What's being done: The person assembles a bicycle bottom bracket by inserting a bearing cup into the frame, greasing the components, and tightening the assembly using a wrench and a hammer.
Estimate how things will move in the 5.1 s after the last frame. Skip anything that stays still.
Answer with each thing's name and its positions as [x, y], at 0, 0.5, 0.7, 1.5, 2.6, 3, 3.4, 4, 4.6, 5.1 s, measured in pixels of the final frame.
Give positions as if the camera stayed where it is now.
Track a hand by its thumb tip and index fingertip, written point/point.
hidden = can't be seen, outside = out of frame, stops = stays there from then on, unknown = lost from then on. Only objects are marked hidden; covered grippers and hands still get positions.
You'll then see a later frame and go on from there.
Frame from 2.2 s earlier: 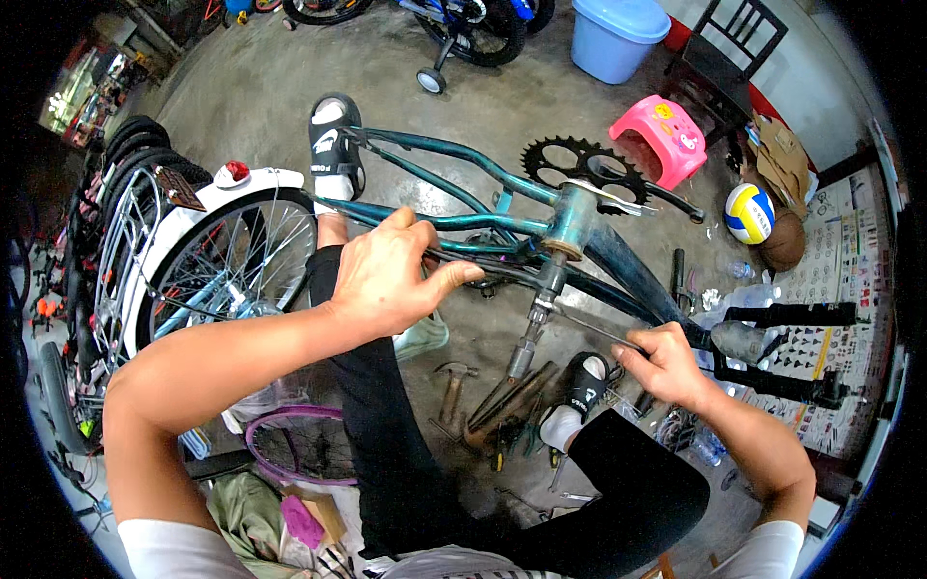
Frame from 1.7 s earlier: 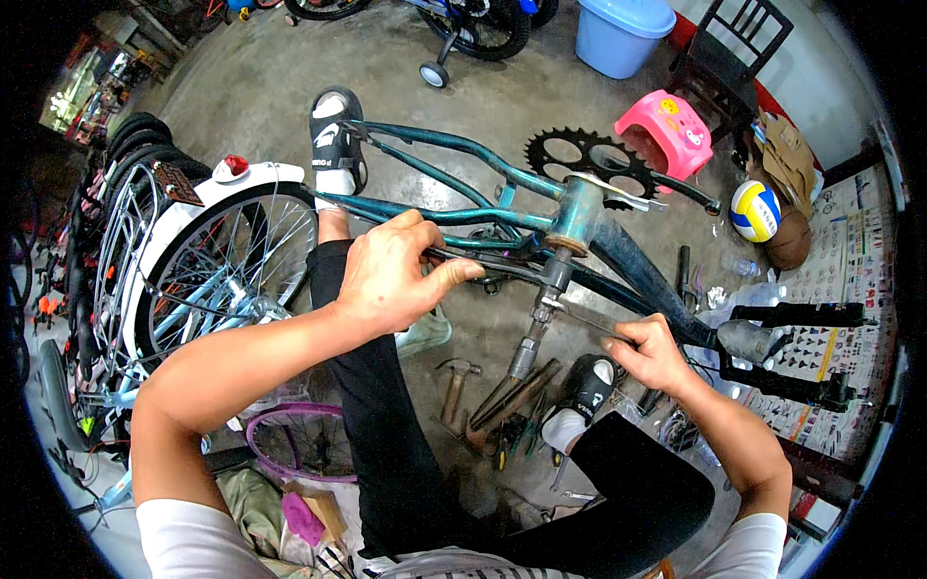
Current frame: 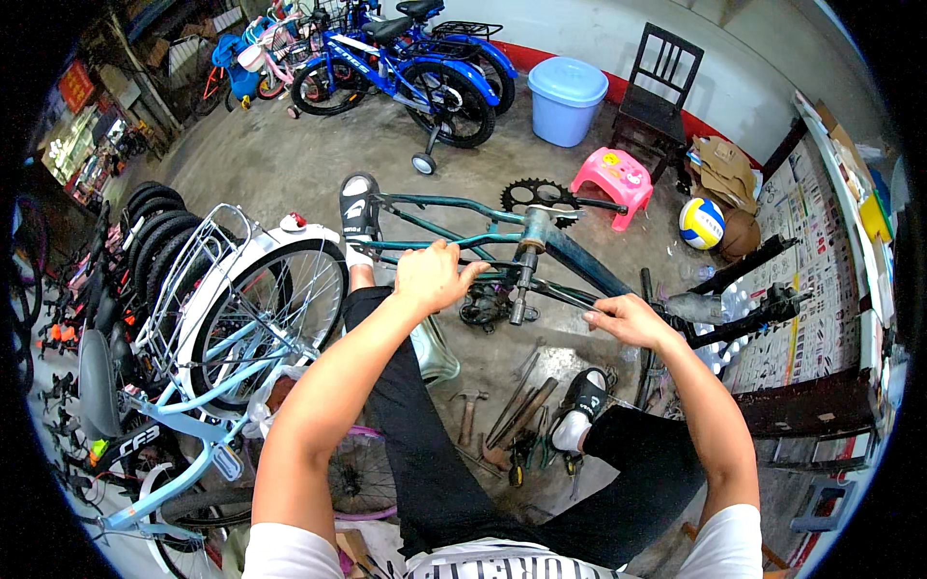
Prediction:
steel open-end wrench: [562, 298] [560, 294] [561, 296] [567, 313] [561, 318] [562, 331] [571, 303] [584, 247] [585, 230] [584, 252]
black crank arm with pedal: [492, 265] [499, 276] [506, 285] [510, 297] [514, 301] [517, 304] [513, 287] stops
left hand: [483, 266]/[448, 264] [495, 282]/[479, 290] [514, 300]/[500, 296] [510, 306]/[503, 306] [515, 311]/[512, 306] [516, 316]/[507, 312] [516, 302]/[505, 295] [514, 304]/[529, 316] [504, 301]/[537, 316] [506, 299]/[534, 318]
right hand: [589, 319]/[596, 328] [580, 315]/[589, 317] [584, 316]/[593, 314] [586, 332]/[615, 333] [577, 331]/[600, 333] [575, 342]/[590, 344] [582, 324]/[600, 331] [573, 279]/[577, 308] [582, 262]/[602, 285] [592, 282]/[611, 297]

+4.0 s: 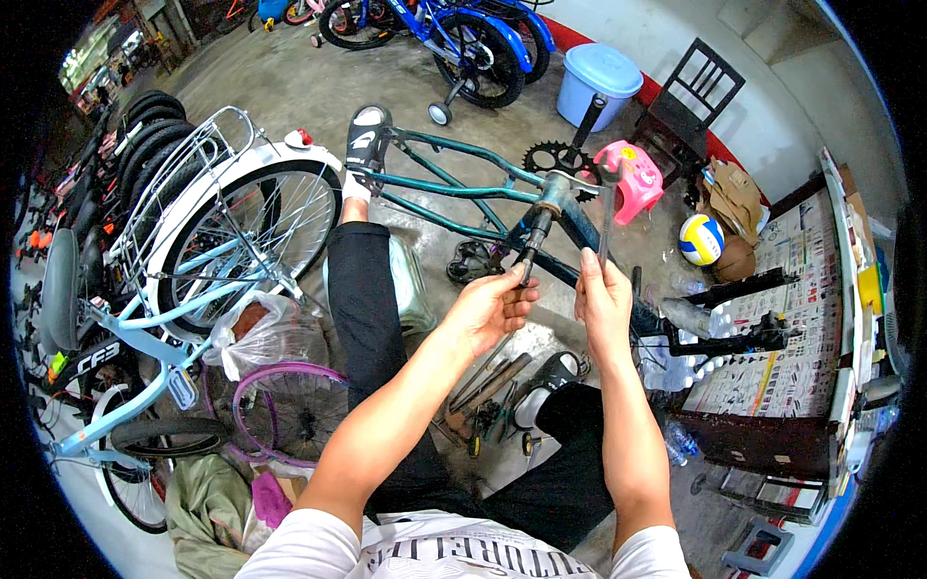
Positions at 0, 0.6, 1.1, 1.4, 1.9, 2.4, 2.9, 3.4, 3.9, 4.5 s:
steel open-end wrench: [605, 224] [608, 208] [600, 231] [599, 258] [594, 281] [567, 290] [559, 283] [556, 286] [543, 290] [583, 281]
black crank arm with pedal: [517, 240] [517, 240] [517, 240] [498, 272] [499, 236] [501, 208] [496, 215] [497, 225] [500, 227] [507, 220]
left hand: [519, 266]/[531, 282] [510, 260]/[539, 284] [512, 259]/[536, 285] [484, 264]/[463, 260] [469, 243]/[465, 238] [461, 193]/[454, 184] [465, 213]/[450, 201] [463, 226]/[455, 222] [464, 224]/[454, 219] [458, 204]/[458, 190]
right hand: [587, 254]/[584, 284] [599, 239]/[613, 267] [603, 262]/[616, 282] [607, 286]/[615, 299] [614, 315]/[619, 307] [597, 320]/[602, 307] [578, 310]/[579, 300] [560, 303]/[577, 315] [524, 292]/[539, 310] [610, 298]/[637, 306]

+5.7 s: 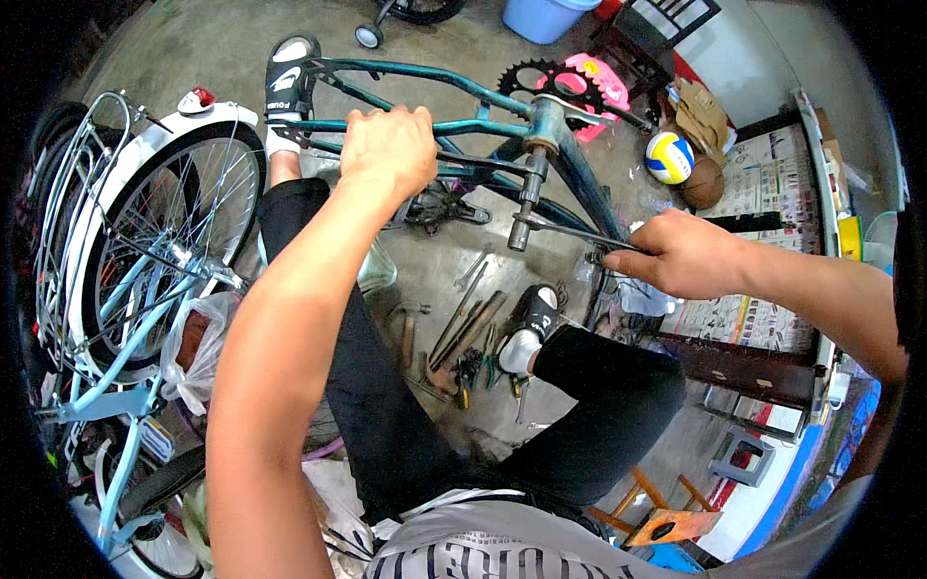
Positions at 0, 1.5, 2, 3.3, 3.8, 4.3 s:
steel open-end wrench: [582, 234] [505, 240] [596, 229] [575, 224] [469, 206] [465, 337]
right hand: [611, 266]/[650, 273] [486, 275]/[492, 283] [641, 255]/[649, 242] [620, 246]/[619, 231] [419, 204]/[412, 195] [464, 357]/[467, 364]

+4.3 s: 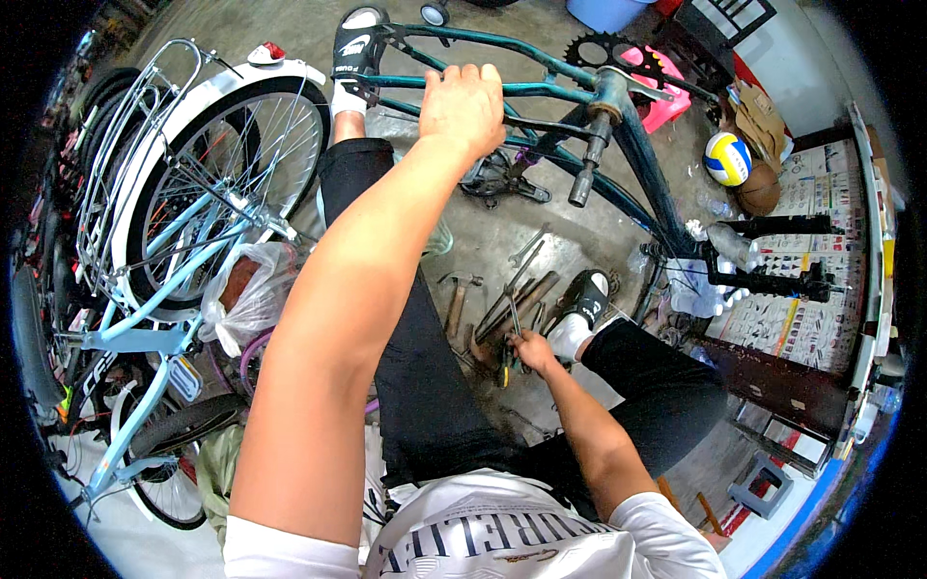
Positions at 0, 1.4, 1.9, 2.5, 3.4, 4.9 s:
steel open-end wrench: [514, 316] [669, 30] [675, 1] [637, 42] [568, 120] hidden
black chainring with crank arm: [620, 65] [621, 75] [636, 77] [613, 71] [603, 75] hidden
left hand: [480, 110]/[479, 86] [583, 77]/[587, 63] outside [523, 128]/[516, 122] [523, 104]/[493, 87] [725, 138]/[720, 17]
right hand: [511, 335]/[513, 343] [690, 73]/[683, 77] [699, 56]/[680, 49] [677, 75]/[674, 80] [642, 58]/[671, 101] [643, 49]/[664, 82]

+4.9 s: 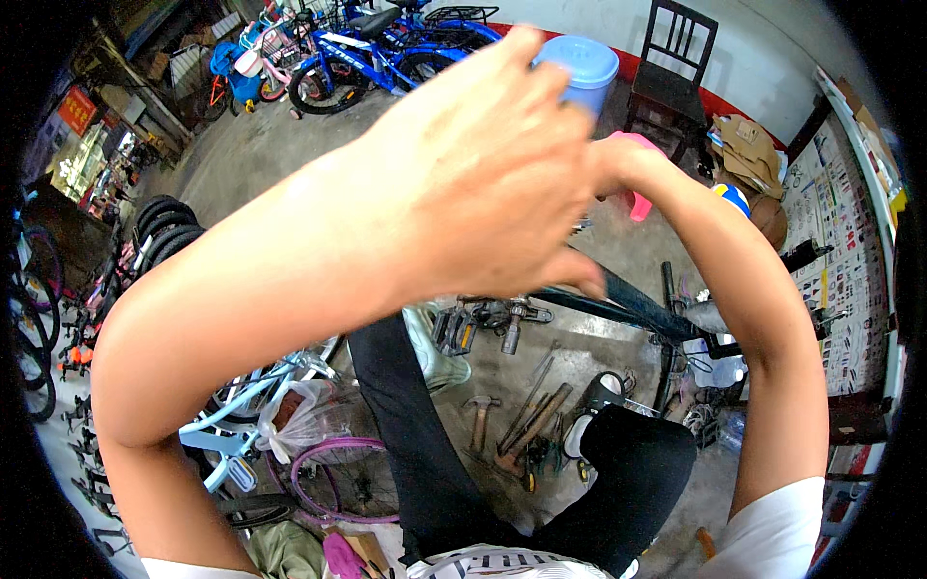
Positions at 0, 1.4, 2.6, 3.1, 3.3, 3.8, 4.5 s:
steel open-end wrench: hidden [476, 295] [473, 305] [465, 287] [450, 320] [466, 294] [474, 283]
left hand: [565, 286]/[536, 167] [445, 313]/[420, 262] [439, 274]/[425, 277] [432, 268]/[413, 277] [405, 307]/[395, 303] [417, 302]/[416, 292] [442, 281]/[428, 270]
right hand: [561, 175]/[596, 193] [567, 178]/[598, 180] [576, 175]/[609, 188] [582, 183]/[608, 198] [585, 188]/[614, 201] [593, 193]/[617, 198] [596, 200]/[615, 206]

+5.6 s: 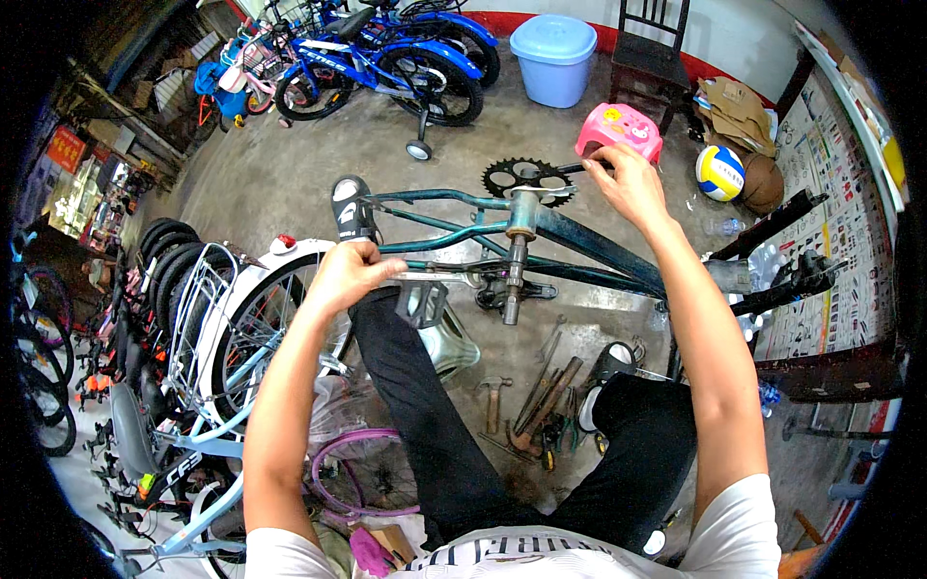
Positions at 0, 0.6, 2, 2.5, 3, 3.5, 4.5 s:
steel open-end wrench: [442, 276] [481, 260] [373, 240] [390, 293] [431, 314] [440, 316] [447, 314]
left hand: [401, 268]/[383, 274] [448, 247]/[449, 240] [363, 277]/[371, 287] [413, 314]/[421, 311] [450, 327]/[460, 331] [460, 332]/[469, 332] [465, 332]/[473, 329]
right hand: [590, 164]/[598, 160] [561, 129]/[557, 125] [599, 188]/[595, 177] [597, 205]/[613, 167] [524, 271]/[506, 274] [515, 271]/[505, 283] [505, 274]/[506, 285]

